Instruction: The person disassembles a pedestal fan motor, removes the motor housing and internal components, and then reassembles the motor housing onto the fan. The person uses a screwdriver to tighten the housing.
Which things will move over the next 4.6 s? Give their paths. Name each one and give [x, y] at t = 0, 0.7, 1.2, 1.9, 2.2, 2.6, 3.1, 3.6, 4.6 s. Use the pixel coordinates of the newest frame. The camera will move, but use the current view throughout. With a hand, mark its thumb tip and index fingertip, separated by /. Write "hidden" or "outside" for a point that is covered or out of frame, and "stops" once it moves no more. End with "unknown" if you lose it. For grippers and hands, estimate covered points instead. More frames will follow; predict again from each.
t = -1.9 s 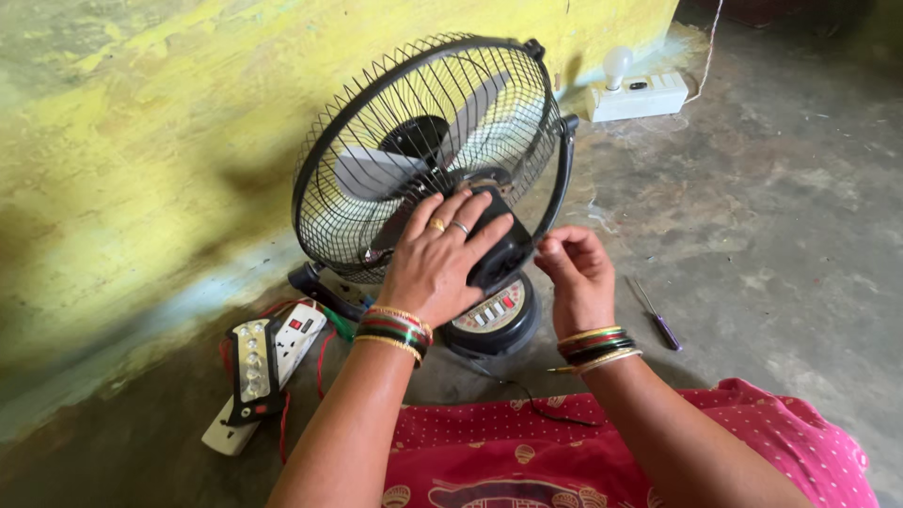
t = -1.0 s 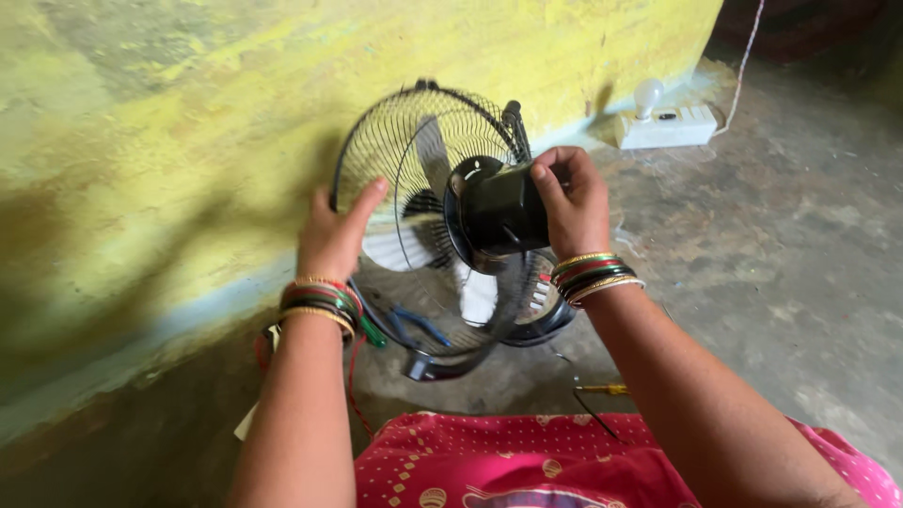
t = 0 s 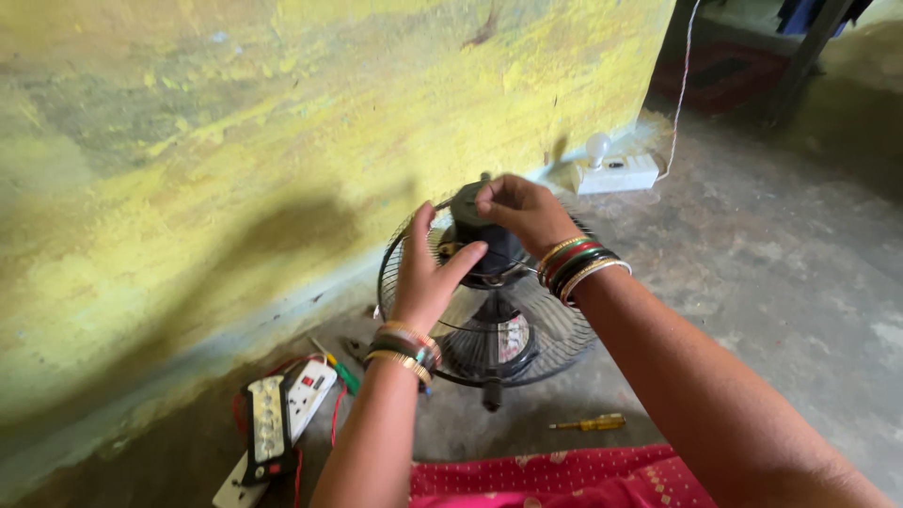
black octagonal motor housing: [483, 223] [495, 222] [500, 222] [503, 226] stops
left hand: [477, 250]/[425, 206] [513, 256]/[466, 196] [520, 258]/[470, 197] stops
right hand: [481, 206]/[481, 202] [529, 199]/[527, 198] [496, 210]/[493, 207] [497, 213]/[503, 208] [494, 212]/[508, 209] [503, 212]/[508, 209] [502, 211]/[508, 210] [501, 214]/[508, 210] [502, 210]/[500, 205]

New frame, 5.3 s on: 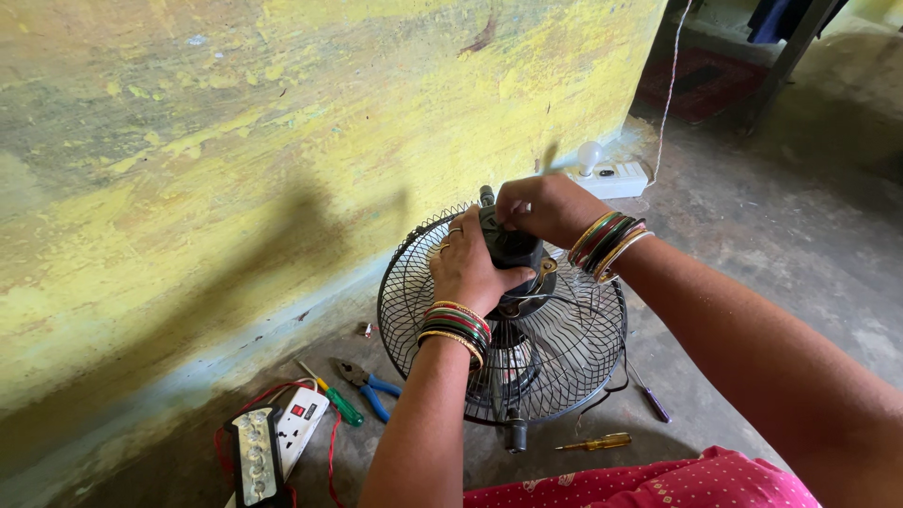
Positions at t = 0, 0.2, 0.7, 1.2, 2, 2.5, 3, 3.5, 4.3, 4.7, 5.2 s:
black fan with wire cage: [501, 313] [500, 314] [499, 314] [500, 313] [501, 313] [499, 314] [500, 315] [501, 315] [500, 317] [489, 318] [483, 317]
black octagonal motor housing: [511, 243] [510, 243] [509, 241] [510, 241] [511, 242] [510, 241] [511, 242] [510, 242] [514, 245] [532, 246] [533, 250]
left hand: [532, 277]/[471, 210] [531, 277]/[472, 209] [531, 278]/[471, 210] [533, 277]/[469, 207] [532, 279]/[471, 209] [532, 280]/[471, 210] [533, 281]/[471, 210] [533, 280]/[471, 210] [535, 282]/[475, 210] [547, 288]/[498, 209] [542, 292]/[504, 210]
right hand: [506, 219]/[503, 214] [507, 220]/[500, 218] [506, 220]/[502, 213] [507, 227]/[499, 217] [506, 223]/[506, 222] [507, 226]/[507, 221] [514, 222]/[510, 217] [508, 221]/[502, 217] [508, 223]/[506, 224] [533, 236]/[526, 227] [536, 237]/[525, 229]

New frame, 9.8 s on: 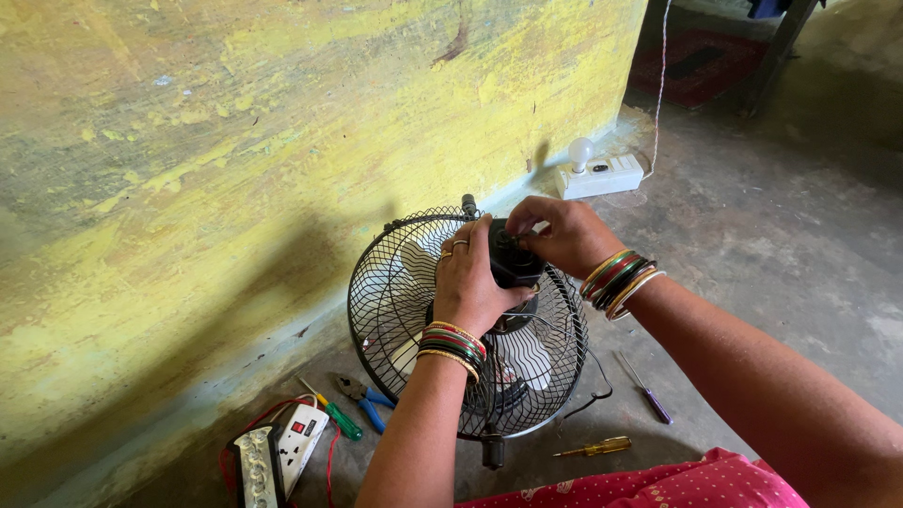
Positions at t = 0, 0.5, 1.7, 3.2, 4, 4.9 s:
black fan with wire cage: [467, 325] [467, 324] [464, 322] [507, 286] stops
black octagonal motor housing: [515, 254] [515, 253] [516, 251] [542, 291] stops
left hand: [530, 297]/[485, 217] [530, 297]/[485, 216] [528, 295]/[485, 215] [544, 356]/[538, 242] [542, 356]/[520, 246] [547, 352]/[524, 243]
right hand: [520, 239]/[513, 226] [518, 240]/[510, 220] [521, 240]/[519, 232] [580, 283]/[587, 274] [568, 296]/[579, 283] [563, 296]/[573, 269]

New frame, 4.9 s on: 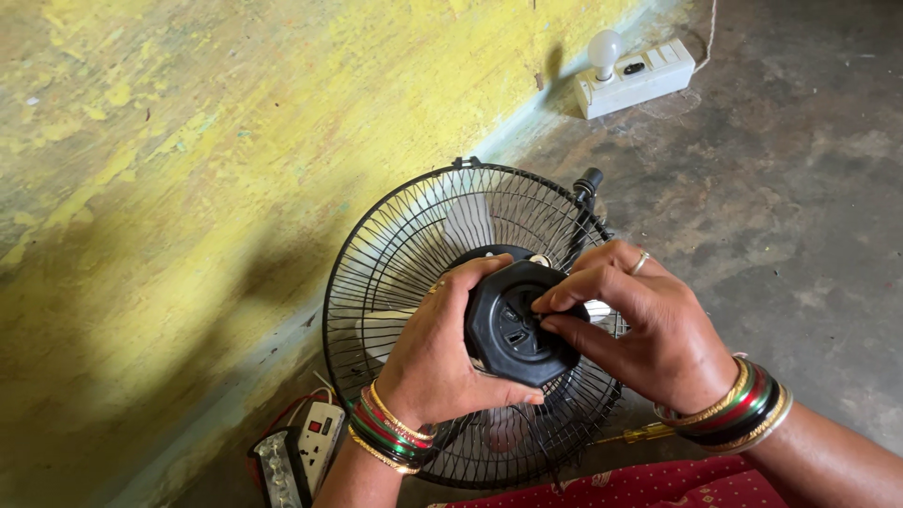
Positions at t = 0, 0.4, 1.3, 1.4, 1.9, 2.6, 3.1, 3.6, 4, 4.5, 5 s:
black fan with wire cage: [471, 325] [462, 331] [455, 340] [456, 341] [452, 343] [454, 344] [455, 343] [460, 330] [460, 332] [453, 345] [451, 345]
black octagonal motor housing: [523, 323] [519, 325] [512, 324] [511, 324] [507, 323] stops
left hand: [536, 402]/[497, 261] [534, 399]/[493, 266] [529, 399]/[492, 265] [527, 397]/[491, 266] [525, 395]/[490, 268] [523, 394]/[487, 264] [523, 395]/[490, 262] [524, 383]/[490, 258] stops
right hand: [552, 331]/[559, 303] [546, 334]/[546, 308] [536, 328]/[527, 318] [542, 330]/[524, 318] [549, 337]/[520, 305] [539, 343]/[513, 316] [532, 324]/[532, 307] [533, 325]/[534, 310] [552, 343]/[520, 304] [539, 325]/[534, 308] [531, 321]/[527, 307]

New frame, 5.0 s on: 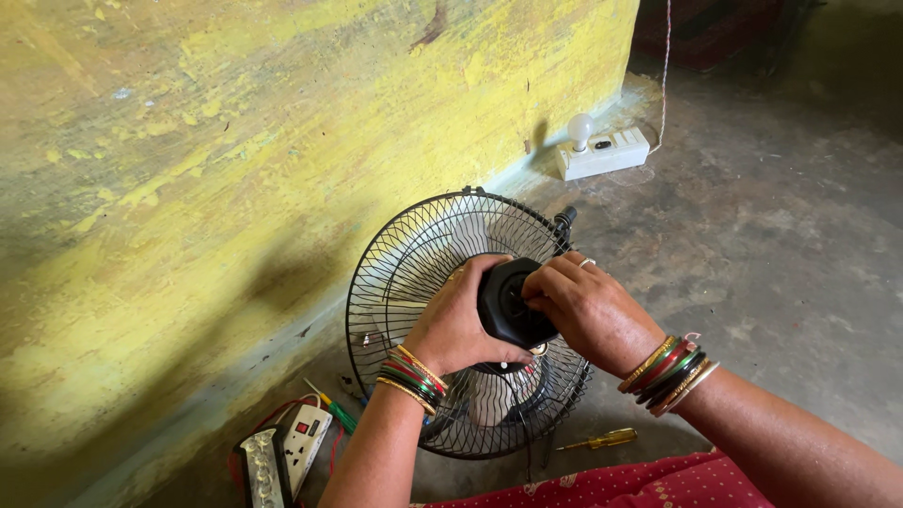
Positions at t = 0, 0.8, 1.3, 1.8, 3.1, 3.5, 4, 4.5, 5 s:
black octagonal motor housing: [518, 303] [518, 304] [519, 304] [557, 323] [557, 332] [556, 327] [553, 318] [538, 306] [530, 302]
left hand: [528, 363]/[506, 260] [526, 362]/[508, 262] [526, 363]/[502, 259] [565, 386]/[588, 324] [510, 316]/[519, 266] [506, 302]/[504, 262] [502, 298]/[509, 271] [491, 298]/[491, 269] [538, 365]/[510, 257]
right hand: [537, 307]/[535, 293] [538, 312]/[537, 296] [589, 297]/[584, 291] [602, 325]/[575, 337] [626, 316]/[587, 351] [631, 317]/[583, 339] [611, 324]/[573, 338] [588, 305]/[574, 305] [552, 296]/[554, 279]

